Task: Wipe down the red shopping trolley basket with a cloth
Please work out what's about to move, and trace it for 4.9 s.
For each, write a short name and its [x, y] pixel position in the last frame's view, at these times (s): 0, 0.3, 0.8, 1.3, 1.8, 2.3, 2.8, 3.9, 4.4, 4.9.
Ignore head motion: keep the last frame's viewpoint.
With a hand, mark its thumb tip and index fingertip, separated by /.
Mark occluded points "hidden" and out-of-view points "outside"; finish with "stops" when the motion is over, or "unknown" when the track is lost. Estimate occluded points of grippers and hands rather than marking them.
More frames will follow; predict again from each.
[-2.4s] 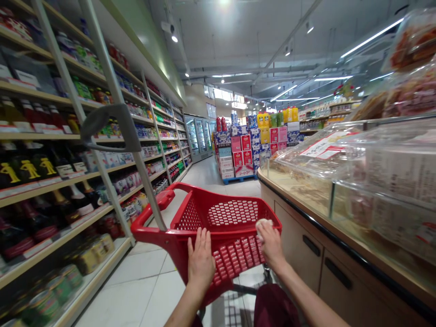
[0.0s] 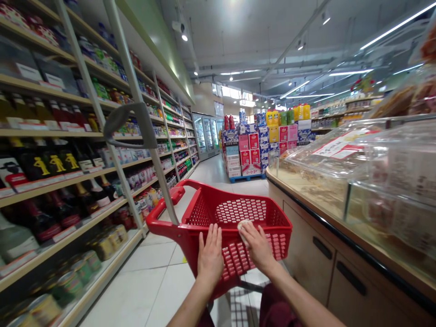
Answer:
small whitish cloth: [243, 226] [244, 225] [230, 227] [212, 228] [161, 145] [174, 176] [201, 269] [252, 219] [242, 213] [261, 225]
left hand: [217, 251]/[220, 228] [222, 251]/[223, 228] [179, 234]/[179, 219] [180, 241]/[185, 222] [167, 245]/[173, 223] [164, 247]/[173, 223] [164, 246]/[174, 223] [215, 242]/[219, 222] [220, 239]/[223, 222] [217, 246]/[220, 228]
right hand: [255, 238]/[243, 227] [253, 235]/[243, 225] [232, 229]/[225, 222] [216, 232]/[209, 223] [172, 174]/[152, 166] [182, 204]/[167, 196] [201, 284]/[190, 279] [254, 227]/[245, 217] [246, 220]/[239, 211] [265, 232]/[255, 222]

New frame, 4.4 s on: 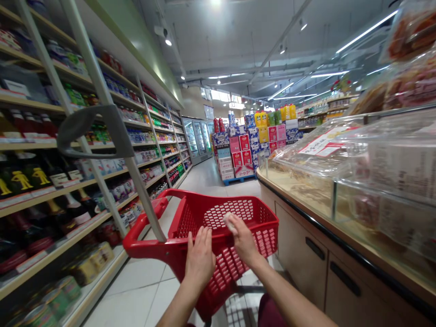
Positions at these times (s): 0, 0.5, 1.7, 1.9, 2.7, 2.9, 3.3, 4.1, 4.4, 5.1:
red shopping trolley: [210, 233] [207, 240] [207, 241] [207, 238] [207, 241] stops
small whitish cloth: [230, 221] [251, 231] [240, 234] [267, 229] [255, 232] [262, 231] [257, 231] [260, 228] [241, 235] [251, 247]
left hand: [206, 253]/[210, 233] [204, 261]/[207, 239] [207, 261]/[207, 240] [208, 261]/[208, 240] [210, 264]/[210, 240] [210, 265]/[211, 239] [212, 265]/[213, 240] [215, 267]/[216, 240] stops
right hand: [235, 228]/[227, 219] [256, 239]/[244, 229] [256, 248]/[242, 237] [270, 242]/[259, 228] [262, 247]/[250, 231] [267, 245]/[254, 230] [266, 245]/[252, 230] [265, 245]/[253, 230] [256, 250]/[241, 236] [261, 270]/[248, 255]

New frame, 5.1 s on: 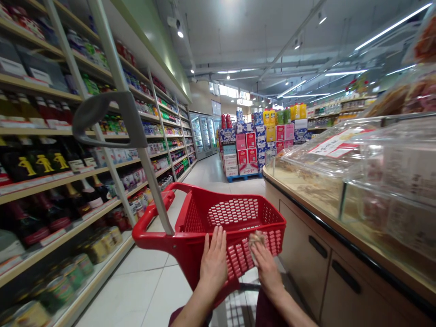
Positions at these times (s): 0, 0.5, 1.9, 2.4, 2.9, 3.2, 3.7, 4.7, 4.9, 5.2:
small whitish cloth: [255, 241] [240, 263] [279, 226] [279, 227] [229, 230] [182, 241] [208, 216] [222, 213] [252, 207] [232, 209]
left hand: [224, 257]/[225, 233] [211, 254]/[212, 231] [236, 255]/[238, 232] [228, 257]/[234, 234] [151, 245]/[154, 230] [161, 244]/[161, 236] [203, 244]/[201, 231] [214, 217]/[216, 207] [211, 223]/[215, 212] [233, 212]/[232, 200]
right hand: [265, 263]/[253, 248] [240, 273]/[230, 265] [282, 239]/[278, 227] [286, 241]/[280, 227] [230, 230]/[222, 223] [174, 262]/[158, 251] [210, 227]/[195, 224] [230, 222]/[223, 211] [247, 214]/[237, 204] [233, 226]/[224, 203]

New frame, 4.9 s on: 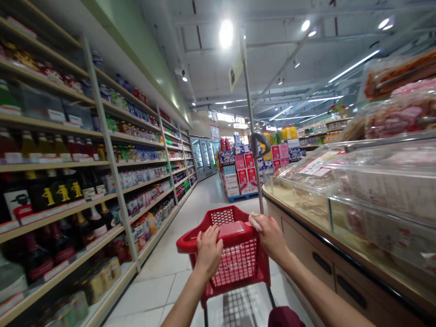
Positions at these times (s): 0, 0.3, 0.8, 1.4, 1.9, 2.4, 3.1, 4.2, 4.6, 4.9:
red shopping trolley: [228, 245] [221, 242] [220, 245] [222, 242] [222, 242] [222, 243] [219, 243] [224, 241] stops
small whitish cloth: [254, 221] [237, 223] [212, 227] [225, 227] [204, 225] [209, 222] [239, 227] [208, 233] [193, 233] [205, 227]
left hand: [220, 236]/[223, 227] [239, 226]/[236, 215] [210, 230]/[214, 226] [218, 231]/[222, 225] [206, 229]/[209, 225] [213, 226]/[215, 222] [234, 228]/[239, 223] [204, 242]/[210, 231] [198, 240]/[201, 230] [196, 229]/[201, 223]
right hand: [250, 227]/[241, 219] [238, 239]/[230, 218] [243, 232]/[236, 212] [251, 226]/[247, 212] [255, 223]/[253, 209] [257, 221]/[255, 207] [259, 220]/[256, 208] [247, 231]/[241, 226] stops

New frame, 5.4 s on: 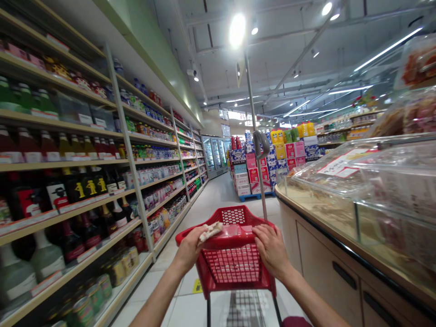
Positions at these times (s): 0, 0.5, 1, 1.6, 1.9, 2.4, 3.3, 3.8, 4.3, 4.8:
red shopping trolley: [233, 245] [229, 249] [227, 250] [226, 251] [226, 250] [225, 251] [224, 250] [225, 252] [229, 247] [239, 243]
small whitish cloth: [211, 231] [197, 232] [214, 230] [244, 229] [240, 233] [257, 234] [242, 232] [213, 229] [196, 231] [241, 232]
left hand: [204, 237]/[209, 230] [201, 243]/[197, 233] [213, 234]/[211, 223] [238, 235]/[243, 225] [243, 237]/[241, 227] [251, 236]/[250, 233] [235, 232]/[239, 230] [214, 234]/[218, 226] [197, 232]/[199, 228] [237, 239]/[241, 231]
right hand: [258, 237]/[251, 230] [254, 240]/[247, 232] [253, 241]/[247, 233] [262, 238]/[256, 227] [264, 236]/[261, 219] [265, 231]/[262, 215] [265, 231]/[263, 215] [263, 236]/[259, 223] [250, 237]/[245, 231] [267, 218]/[262, 213]

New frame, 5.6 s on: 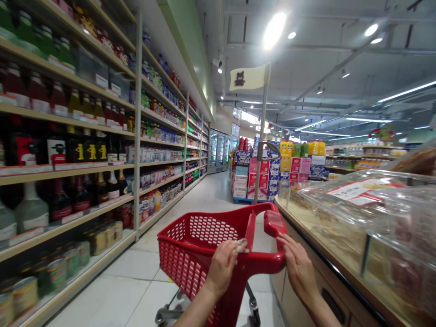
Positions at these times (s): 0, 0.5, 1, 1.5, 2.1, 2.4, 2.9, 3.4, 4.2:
red shopping trolley: [219, 253] [220, 259] [221, 256] [223, 251] [229, 251] [224, 246] [222, 252] stops
small whitish cloth: [241, 245] [237, 249] [240, 256] [237, 254] [257, 238] [300, 232] [264, 257] [274, 247] [268, 257]
left hand: [240, 253]/[245, 245] [238, 254]/[243, 245] [232, 259]/[236, 248] [226, 259]/[231, 249] [246, 241]/[253, 234] [232, 256]/[233, 242] [223, 260]/[231, 247] [223, 262]/[232, 247] [211, 270]/[219, 248]
right hand: [283, 247]/[273, 240] [289, 245]/[282, 245] [291, 242]/[285, 239] [292, 232]/[285, 230] [248, 264]/[253, 240] [298, 237]/[296, 223] [269, 266]/[262, 262] [276, 267]/[268, 266] [279, 269]/[269, 259]

